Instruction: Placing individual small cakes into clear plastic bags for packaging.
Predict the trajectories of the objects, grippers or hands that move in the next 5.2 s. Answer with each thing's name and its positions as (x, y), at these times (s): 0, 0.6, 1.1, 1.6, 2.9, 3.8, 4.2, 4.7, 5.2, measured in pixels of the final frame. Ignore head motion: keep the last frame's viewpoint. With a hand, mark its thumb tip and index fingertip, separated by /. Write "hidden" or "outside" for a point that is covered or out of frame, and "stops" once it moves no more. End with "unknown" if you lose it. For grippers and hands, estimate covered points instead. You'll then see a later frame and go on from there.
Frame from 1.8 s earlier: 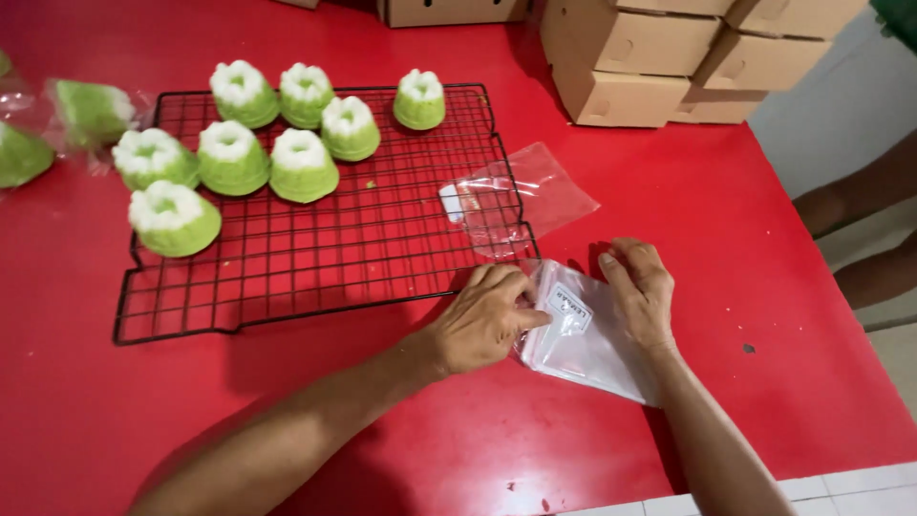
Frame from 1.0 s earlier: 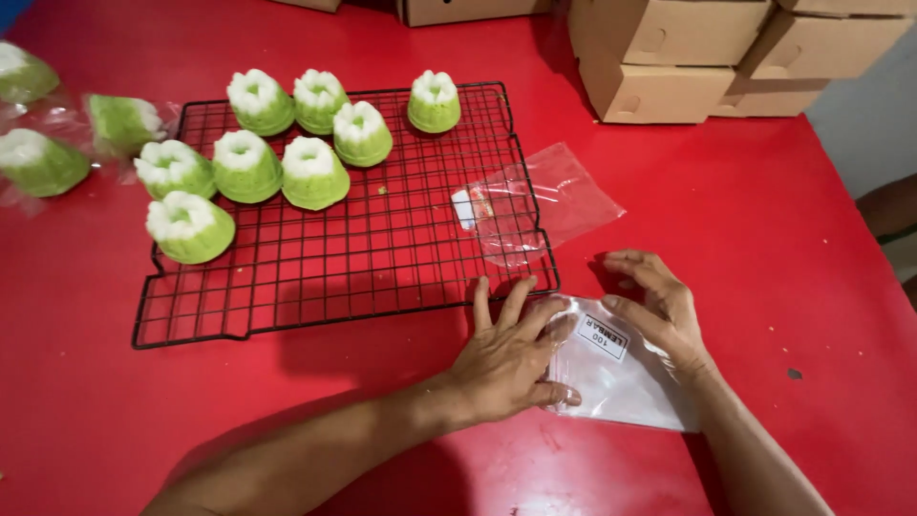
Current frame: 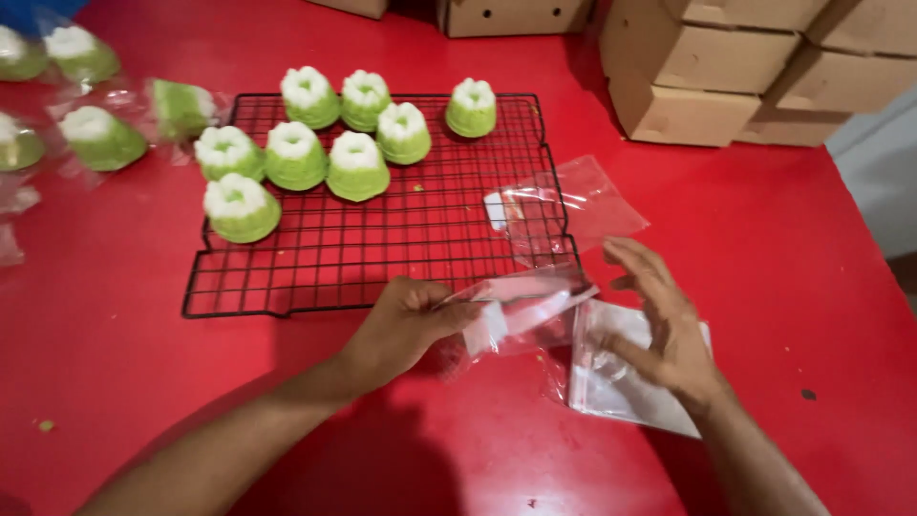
white 100 LEMBAR label: (484, 328) (436, 345) stops
clear plastic bag: (519, 311) (481, 279) (490, 266) (467, 320) (480, 322) (329, 267) (319, 312) (303, 315) (219, 313)
left hand: (480, 316)/(466, 339) (421, 303)/(422, 289) (445, 282)/(446, 286) (462, 322)/(419, 337) (444, 324)/(414, 339) (321, 338)/(278, 253) (298, 290)/(291, 213) (281, 277)/(277, 228) (173, 274)/(209, 241)
right hand: (592, 334)/(607, 249) (536, 259)/(528, 253) (540, 277)/(533, 271) (484, 343)/(478, 298) (524, 355)/(554, 317) (417, 344)/(389, 309) (335, 407)/(306, 380) (307, 407)/(276, 371) (316, 371)/(282, 366)

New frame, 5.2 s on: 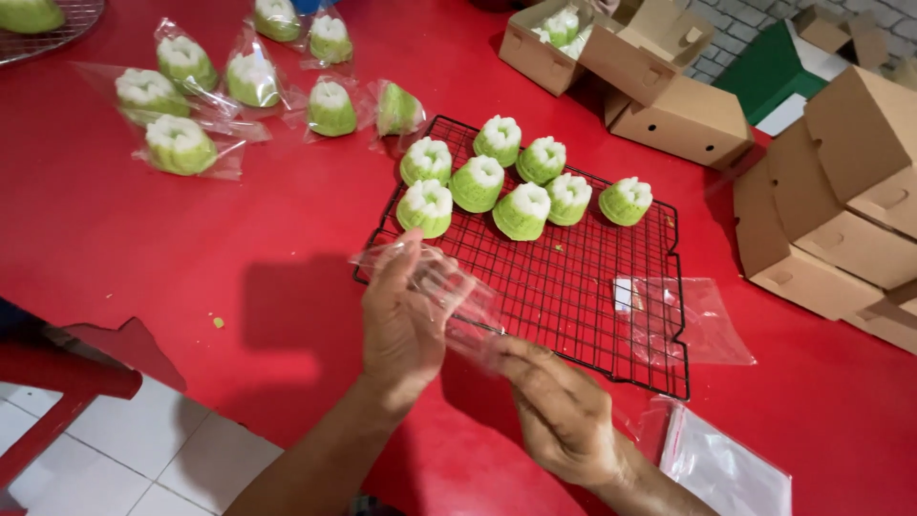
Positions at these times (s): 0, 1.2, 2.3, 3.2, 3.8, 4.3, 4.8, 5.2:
clear plastic bag: (434, 294) (316, 264) (451, 279) (511, 256) (512, 232) (514, 235) (523, 229) (560, 213)
small green and white cake: (426, 208) (459, 197) (529, 349) (532, 305) (532, 272) (532, 271) (536, 264) (575, 251)
left hand: (410, 248)/(414, 228) (220, 210)/(270, 173) (406, 236)/(437, 177) (489, 222)/(497, 192) (483, 203)/(499, 169) (450, 198)/(490, 168) (492, 190)/(496, 165) (572, 323)/(530, 197)
right hand: (518, 377)/(494, 361) (461, 203)/(472, 201) (547, 381)/(551, 313) (532, 360)/(563, 275) (516, 318)/(581, 261) (519, 319)/(580, 271) (518, 313)/(571, 240) (566, 298)/(576, 232)

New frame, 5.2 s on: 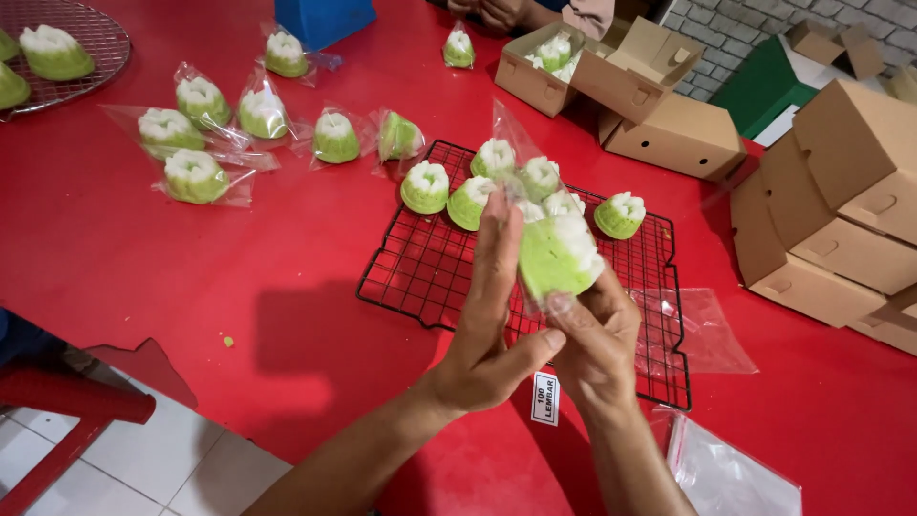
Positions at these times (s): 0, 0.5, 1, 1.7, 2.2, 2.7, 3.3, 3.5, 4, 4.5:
clear plastic bag: (542, 222) (549, 217) (545, 216) (540, 220) (523, 222) (525, 215) (530, 221) (508, 253) (483, 271) (453, 226)
small green and white cake: (559, 258) (563, 253) (554, 233) (543, 227) (521, 230) (523, 221) (523, 218) (493, 238) (461, 248) (447, 214)
left hand: (555, 324)/(510, 208) (528, 292)/(535, 238) (537, 291)/(544, 236) (570, 300)/(581, 247) (566, 283)/(573, 246) (555, 268)/(539, 244) (545, 311)/(528, 252) (402, 203)/(413, 188) (425, 208)/(461, 202) (418, 188)/(430, 194)
right hand: (552, 303)/(561, 240) (536, 283)/(585, 238) (533, 271)/(585, 225) (548, 268)/(579, 230) (560, 262)/(553, 245) (547, 262)/(554, 237) (526, 264)/(557, 226) (488, 270)/(526, 236) (451, 288)/(495, 225) (424, 248)/(463, 210)

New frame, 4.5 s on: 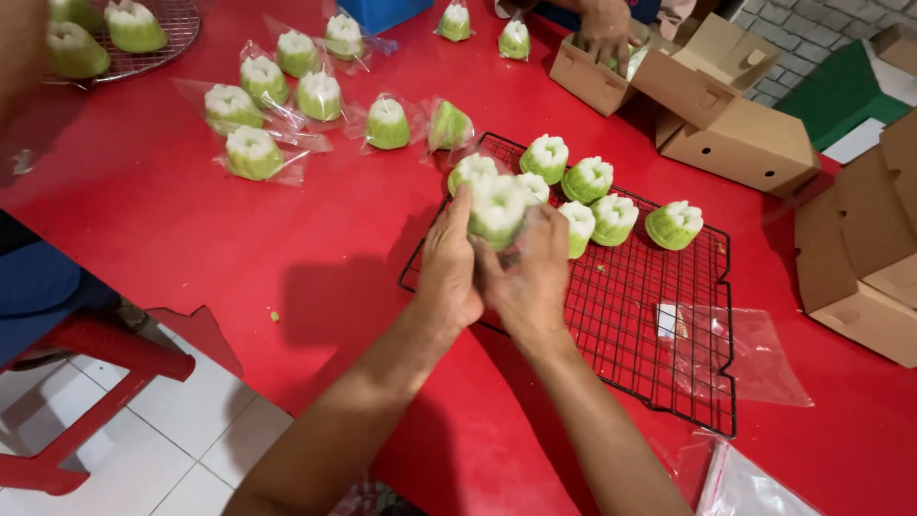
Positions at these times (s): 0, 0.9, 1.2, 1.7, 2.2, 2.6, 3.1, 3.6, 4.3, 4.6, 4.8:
clear plastic bag: (502, 222) (383, 147) (406, 150) stops
small green and white cake: (497, 209) (383, 132) (403, 139) stops
clear plastic bag: hidden hidden hidden hidden outside (750, 513) (688, 451) (669, 347) (636, 425) (683, 393) (685, 391)
left hand: (475, 181)/(482, 188) (382, 114)/(351, 117) (451, 160)/(456, 139) (706, 511)/(720, 507) outside/(731, 513) (717, 493)/(705, 494) (704, 400)/(671, 412) (656, 365)/(667, 380) (664, 419)/(611, 408) (637, 393)/(608, 390) (639, 380)/(622, 373)
right hand: (472, 242)/(516, 207) (800, 418)/(824, 401) (780, 479)/(806, 453) (767, 482)/(803, 456) (783, 483)/(804, 454) (808, 487)/(814, 459) (705, 462)/(742, 411) (711, 396)/(699, 390) (713, 400)/(715, 400) (722, 415)/(731, 396) (718, 409)/(724, 394)

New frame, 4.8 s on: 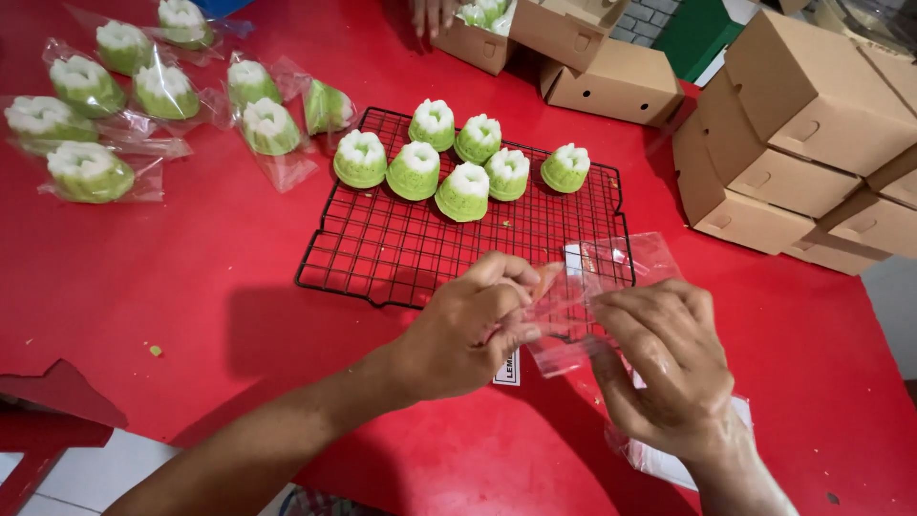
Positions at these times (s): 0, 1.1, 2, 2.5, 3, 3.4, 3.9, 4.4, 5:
clear plastic bag: (567, 324) (451, 307) (414, 301) (376, 280) (346, 258) (343, 255) (330, 253) (322, 261) (313, 257)
small green and white cake: (463, 192) (463, 192) (463, 192) (463, 192) (462, 188) (459, 193) (473, 193) (459, 305) (472, 313)
left hand: (531, 324)/(511, 321) (410, 297)/(407, 247) (408, 260)/(387, 230) (320, 230)/(329, 209) (267, 207)/(297, 175) (266, 208)/(287, 175) (251, 214)/(272, 175) (260, 247)/(264, 158) (238, 242)/(267, 149)
right hand: (595, 333)/(596, 318) (475, 381)/(453, 370) (427, 382)/(406, 342) (488, 256)/(495, 241) (440, 207)/(486, 193) (443, 209)/(477, 196) (453, 196)/(476, 194) (474, 336)/(463, 300) (479, 347)/(469, 282)

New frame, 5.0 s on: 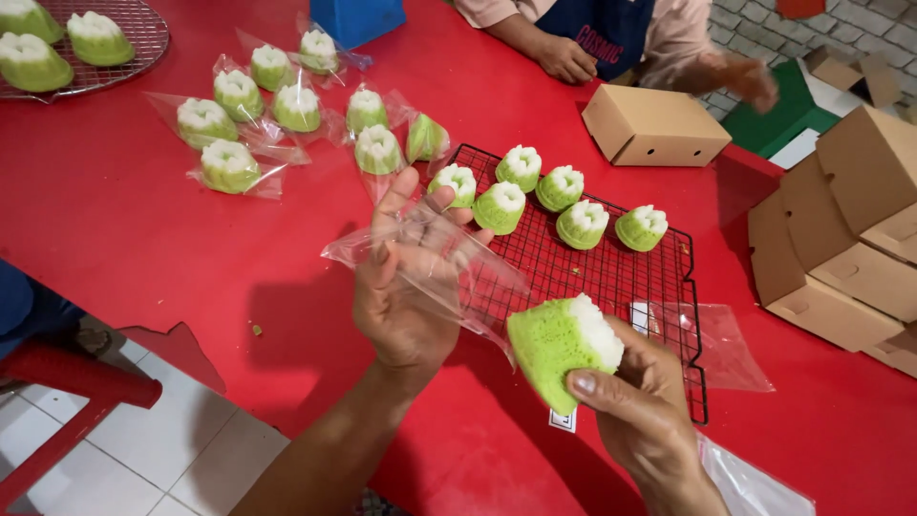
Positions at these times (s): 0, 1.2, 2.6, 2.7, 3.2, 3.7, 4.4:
clear plastic bag: (437, 272) (472, 263) (510, 244) (509, 244) (508, 246) (507, 247) (510, 218)
small green and white cake: (565, 348) (557, 321) (575, 285) (574, 287) (569, 288) (571, 289) (563, 288)
left hand: (390, 249)/(412, 174) (452, 228)/(469, 174) (540, 319)/(524, 266) (528, 311)/(515, 274) (515, 305)/(505, 292) (527, 300)/(510, 294) (508, 293)/(510, 289)
right hand: (570, 381)/(561, 319) (544, 358)/(564, 290) (600, 285)/(580, 266) (592, 290)/(576, 275) (588, 291)/(571, 276) (590, 293)/(576, 284) (546, 302)/(562, 280)

